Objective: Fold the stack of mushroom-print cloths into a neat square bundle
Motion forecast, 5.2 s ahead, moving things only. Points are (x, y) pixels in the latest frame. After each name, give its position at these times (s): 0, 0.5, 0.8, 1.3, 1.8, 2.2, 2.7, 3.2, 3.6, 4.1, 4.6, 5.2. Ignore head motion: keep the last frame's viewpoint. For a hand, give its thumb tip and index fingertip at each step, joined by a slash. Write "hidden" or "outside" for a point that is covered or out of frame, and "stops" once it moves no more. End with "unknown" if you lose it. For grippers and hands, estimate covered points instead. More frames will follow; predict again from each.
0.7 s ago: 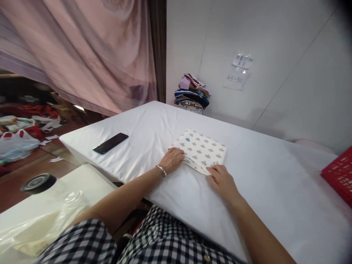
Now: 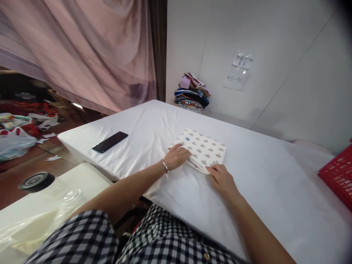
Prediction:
folded mushroom-print cloth stack: (200, 150) (200, 149) (200, 150) (200, 150) (199, 150) (199, 151) (199, 151) (196, 148) (197, 148) (197, 147) (190, 149) (189, 150)
left hand: (185, 156)/(191, 157) (192, 161)/(198, 160) (196, 163)/(196, 166) (190, 159)/(192, 158) (172, 149)/(176, 149) (171, 151)/(176, 149) (173, 157)/(181, 153) (198, 169)/(206, 161) (200, 167)/(211, 163) (203, 164)/(214, 160) (183, 163)/(196, 158) (184, 163)/(193, 160)
right hand: (213, 174)/(205, 168) (213, 175)/(205, 168) (212, 176)/(205, 168) (210, 174)/(206, 170) (210, 174)/(206, 170) (210, 174)/(205, 170) (209, 174)/(203, 169) (212, 177)/(205, 170) (221, 166)/(219, 160) (221, 159)/(223, 154) (224, 161)/(225, 156) unknown

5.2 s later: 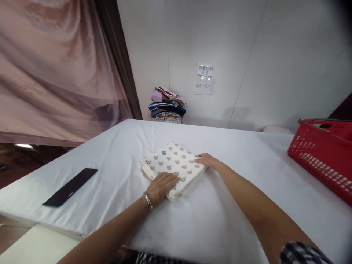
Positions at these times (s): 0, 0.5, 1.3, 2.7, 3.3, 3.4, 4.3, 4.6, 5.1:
folded mushroom-print cloth stack: (173, 169) (191, 159) stops
left hand: (171, 186)/(180, 179) (179, 171)/(187, 165) (197, 171)/(197, 170) (212, 168)/(215, 167) (214, 166)/(215, 167) (214, 168)/(215, 168) (213, 171)/(213, 171) (203, 172)/(205, 170) (200, 168)/(199, 167)

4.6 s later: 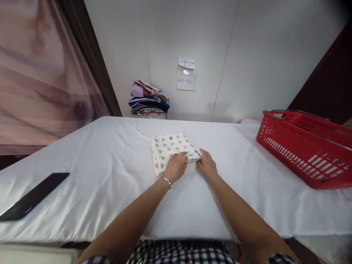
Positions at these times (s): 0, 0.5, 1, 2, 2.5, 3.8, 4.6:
left hand: (186, 162)/(188, 161) (184, 159)/(183, 158) (183, 162)/(182, 160) (182, 162)/(181, 161) (173, 146)/(173, 144) (184, 132)/(180, 134) (181, 165)/(182, 154)
right hand: (200, 161)/(200, 149) (200, 162)/(198, 159) stops

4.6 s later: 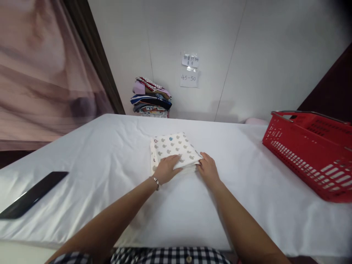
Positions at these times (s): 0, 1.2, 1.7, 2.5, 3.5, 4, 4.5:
left hand: (180, 169)/(181, 157) (193, 167)/(193, 166) (192, 165)/(194, 166) (191, 167)/(194, 165) (192, 167)/(194, 167) (178, 171)/(180, 168) (155, 173)/(164, 167)

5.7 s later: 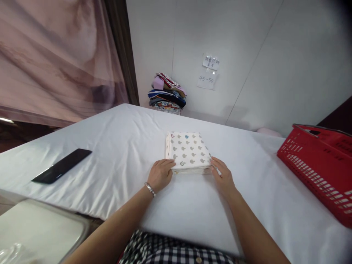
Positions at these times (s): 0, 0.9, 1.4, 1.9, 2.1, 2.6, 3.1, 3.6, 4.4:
left hand: (169, 169)/(176, 164) (186, 162)/(185, 158) (185, 163)/(183, 155) (186, 161)/(183, 152) (186, 147)/(182, 140) (181, 146)/(176, 139) (180, 147)/(176, 140) (179, 147)/(176, 140) (186, 159)/(185, 151)
right hand: (213, 168)/(210, 161) (202, 173)/(199, 163) (197, 152)/(195, 146) (191, 154)/(192, 147) unknown

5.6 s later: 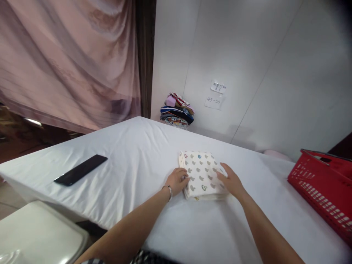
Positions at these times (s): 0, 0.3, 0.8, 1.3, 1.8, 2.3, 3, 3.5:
folded mushroom-print cloth stack: (202, 175) (203, 174) (201, 173) (204, 175) (209, 186) (205, 191) (206, 192) (217, 192)
left hand: (188, 178)/(189, 178) (187, 178)/(188, 178) (184, 174)/(184, 169) (186, 176)/(185, 166) (187, 176)/(185, 165) (205, 226)/(212, 196) (197, 216)/(210, 198) (207, 208)/(212, 190)
right hand: (218, 174)/(219, 164) (196, 188)/(196, 177) (213, 168)/(215, 163) (213, 167)/(218, 167) (221, 181)/(220, 185) (225, 193)/(220, 194) (228, 192)/(220, 192) (239, 181)/(229, 179)

